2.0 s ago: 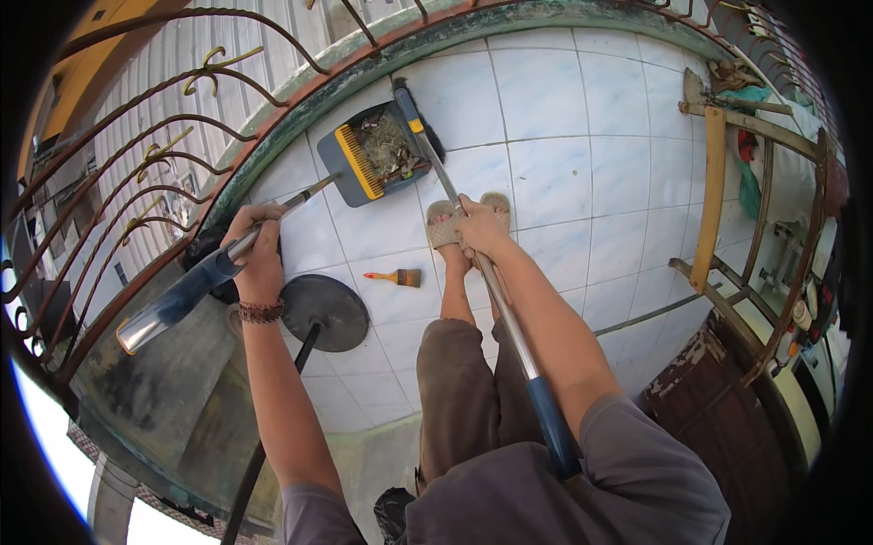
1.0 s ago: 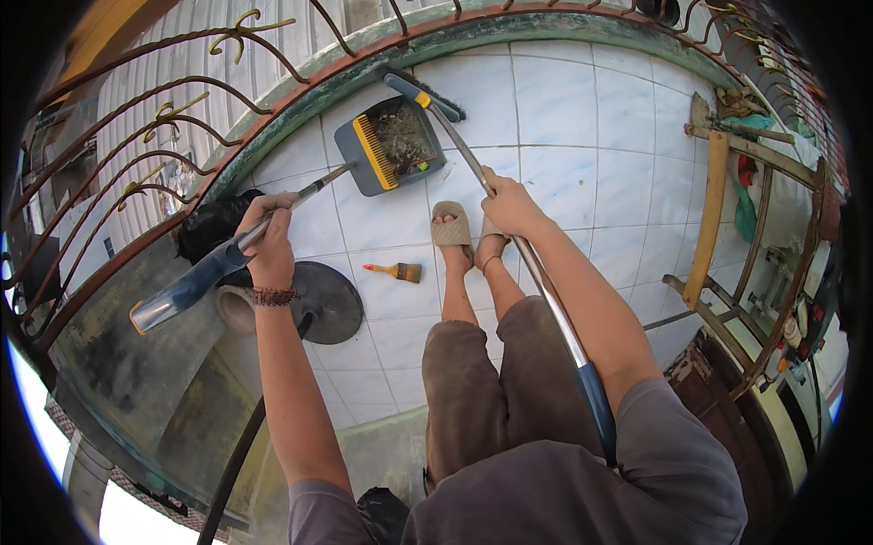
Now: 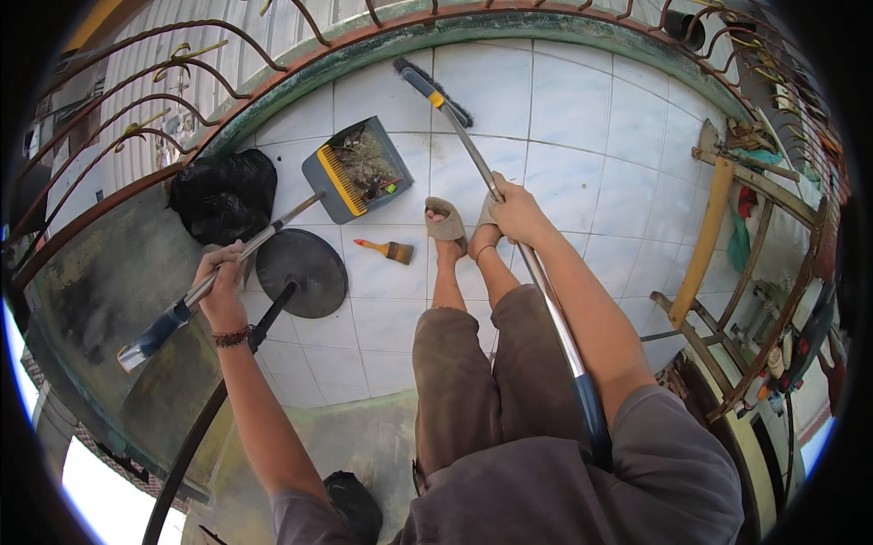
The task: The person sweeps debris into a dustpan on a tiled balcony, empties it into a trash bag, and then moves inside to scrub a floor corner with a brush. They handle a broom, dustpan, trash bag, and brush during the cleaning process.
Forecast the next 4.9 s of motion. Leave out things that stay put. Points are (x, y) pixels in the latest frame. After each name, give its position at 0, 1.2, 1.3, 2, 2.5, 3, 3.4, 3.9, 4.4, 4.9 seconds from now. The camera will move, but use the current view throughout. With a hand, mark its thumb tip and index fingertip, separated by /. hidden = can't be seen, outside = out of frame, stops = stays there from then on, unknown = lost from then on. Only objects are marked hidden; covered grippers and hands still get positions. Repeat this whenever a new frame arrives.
blue and yellow broom with metal handle: (488, 180) (559, 181) (526, 199) (470, 245) (593, 261) (491, 277) (466, 274) (517, 260) (460, 232) (372, 230)
long-handled gray dustpan with yellow comb: (357, 170) (365, 224) (370, 225) (371, 236) (380, 230) (322, 204) (281, 206) (267, 218) (253, 244) (227, 211)
left hand: (231, 256)/(233, 255) (288, 325)/(288, 323) (294, 319)/(296, 317) (311, 323)/(313, 317) (280, 326)/(279, 318) (241, 349)/(239, 339) (229, 371)/(222, 362) (243, 401)/(234, 392) (234, 406)/(227, 399) (205, 391)/(199, 385)
right hand: (495, 209)/(496, 175) (569, 212)/(565, 181) (534, 229)/(531, 202) (486, 276)/(480, 243) (591, 293)/(594, 272) (502, 315)/(504, 281) (484, 299)/(477, 271) (546, 282)/(533, 261) (484, 253)/(476, 225) (381, 249)/(381, 231)

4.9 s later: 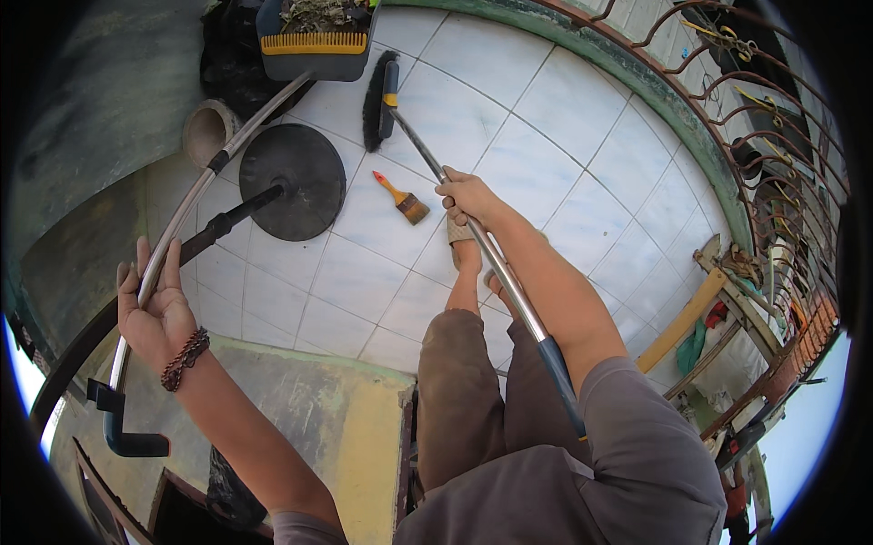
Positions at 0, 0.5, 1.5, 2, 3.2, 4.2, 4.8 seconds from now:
blue and yellow broom with metal handle: (434, 166) (503, 143) (654, 219) (579, 192) (573, 199) (734, 177) (758, 255)
long-handled gray dustpan with yellow comb: (316, 37) (369, 53) (443, 139) (446, 142) (459, 141) (572, 180) (569, 174)
left hand: (135, 269)/(129, 257) (180, 267)/(172, 256) (318, 203)/(324, 194) (385, 195)/(394, 180) (447, 201)/(434, 212) (657, 210)/(642, 202) (588, 277)/(573, 285)
right hand: (438, 191)/(437, 174) (505, 163)/(503, 150) (650, 253)/(653, 227) (576, 241)/(576, 215) (587, 259)/(587, 229) (760, 169)/(756, 165) (765, 266)/(762, 267)

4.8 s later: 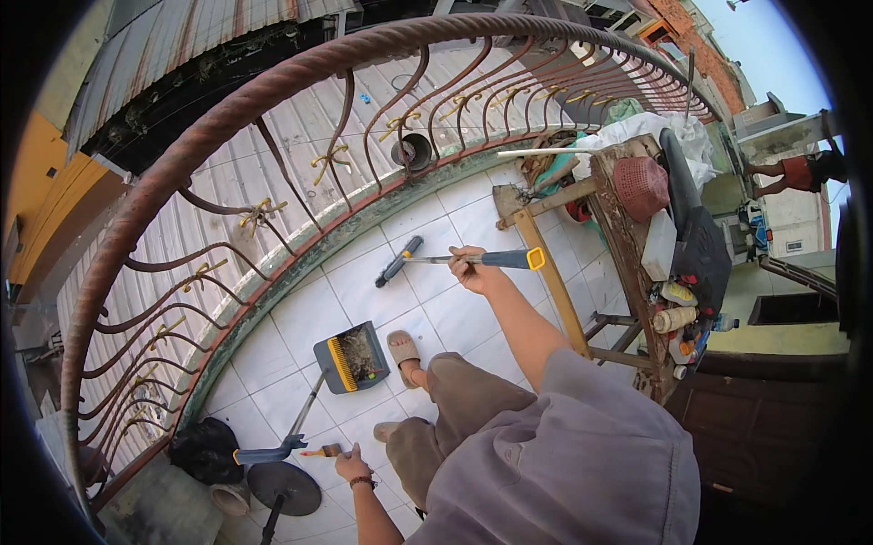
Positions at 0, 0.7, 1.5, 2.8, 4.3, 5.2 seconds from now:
blue and yellow broom with metal handle: (439, 259) (537, 276) (539, 252) (542, 244) stops
long-handled gray dustpan with yellow comb: (351, 358) (351, 358) (351, 358) (351, 358) (343, 359) (343, 341)
left hand: (352, 445)/(352, 454) (316, 495)/(315, 494) (357, 525)/(359, 536) (371, 502)/(372, 511) (315, 543)/outside (189, 445)/(185, 458)
right hand: (458, 247)/(459, 251) (589, 263)/(590, 262) (607, 229)/(635, 240) (633, 199)/(640, 203) (295, 414)/(295, 412) (344, 430)/(365, 432)

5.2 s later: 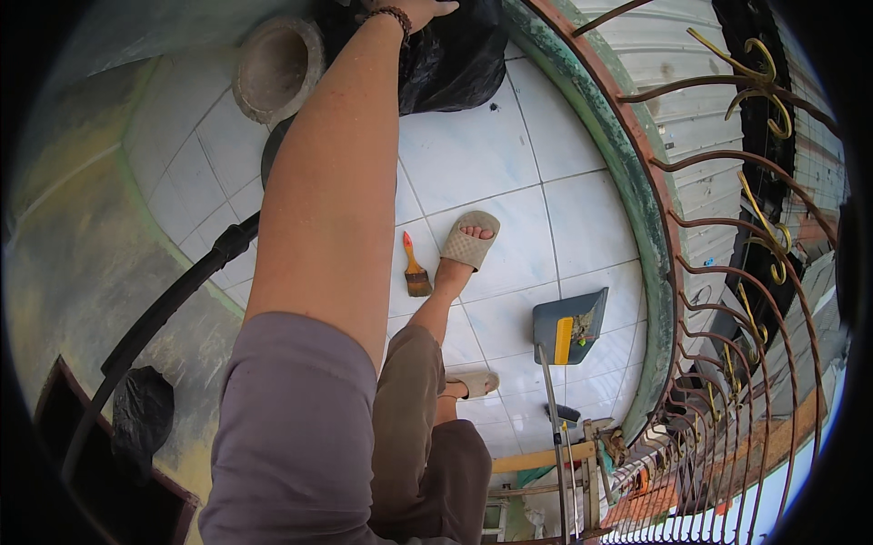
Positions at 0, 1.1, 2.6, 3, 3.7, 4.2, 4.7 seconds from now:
long-handled gray dustpan with yellow comb: (569, 330) (572, 385) (584, 379) (568, 395) (437, 406) (457, 392) (458, 420)
black plastic trash bag: (447, 57) (489, 265) (495, 300) (484, 289) (514, 260) (507, 267) (452, 317)
left hand: (448, 11)/outside (484, 363)/(491, 355) (486, 387)/(492, 369) (482, 386)/(494, 367) (459, 401)/(462, 380) (471, 291)/(448, 241) (411, 430)/(394, 423)
right hand: outside/(560, 538) (595, 531)/(571, 518) (550, 514)/(551, 505) outside outside outside outside

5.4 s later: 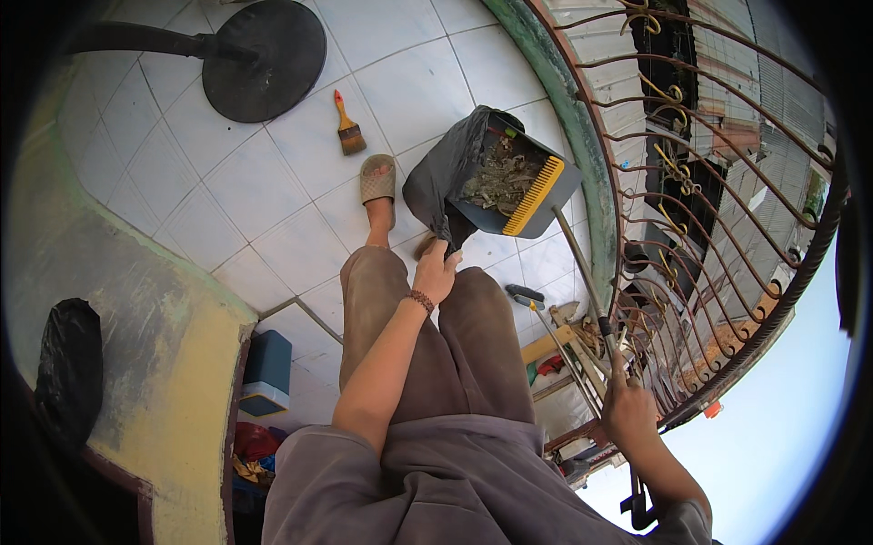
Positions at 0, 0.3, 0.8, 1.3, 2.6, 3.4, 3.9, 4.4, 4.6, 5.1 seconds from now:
long-handled gray dustpan with yellow comb: (518, 184) (469, 195) (469, 208) (434, 218) (421, 227) (422, 234) (540, 156) (515, 221) (520, 224) (509, 228)
black plastic trash bag: (443, 174) (415, 175) (430, 207) (415, 229) (400, 234) (396, 235) (398, 191) (396, 173) (401, 180) (332, 247)
left hand: (460, 253)/(449, 249) (435, 252)/(424, 255) (445, 263)/(436, 264) (420, 259)/(413, 261) (405, 270)/(394, 269) (404, 274)/(395, 273) (413, 235)/(405, 232) (375, 173)/(381, 180) (379, 214)/(384, 222) (319, 326)/(327, 314)
right hand: (613, 391)/(624, 351) (589, 374)/(599, 347) (557, 366)/(569, 338) (549, 353)/(552, 335) (555, 356)/(557, 341) (560, 367)/(562, 351) (594, 348)/(591, 331) (550, 337)/(551, 340) (540, 331)/(542, 334) (561, 314)/(566, 315)

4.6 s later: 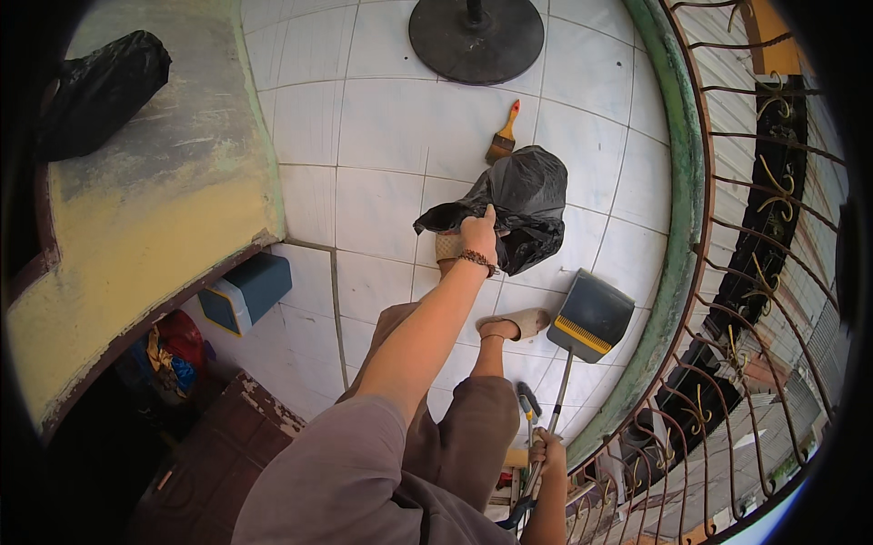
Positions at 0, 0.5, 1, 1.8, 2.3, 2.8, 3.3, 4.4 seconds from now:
blue and yellow broom with metal handle: (529, 429) hidden hidden hidden hidden hidden (531, 523) (536, 505)
long-handled gray dustpan with yellow comb: (591, 316) (581, 313) (540, 303) (341, 263) (256, 343) (250, 372) (383, 351) (476, 449)
black plastic trash bag: (516, 204) (421, 208) (283, 213) stops
left hand: (489, 210)/(483, 223) (355, 262)/(372, 259) (265, 225)/(281, 220) (326, 324)/(319, 315) (303, 447)/(295, 398) (285, 420)/(279, 380) (292, 326)/(308, 322) (365, 472)/(362, 468)
right hand: (544, 430)/(544, 435) (575, 425)/(579, 429) (559, 430)/(565, 435) (435, 355)/(441, 364) (291, 366)/(330, 359) (290, 416)/(305, 375) outside (524, 543)/(527, 538)

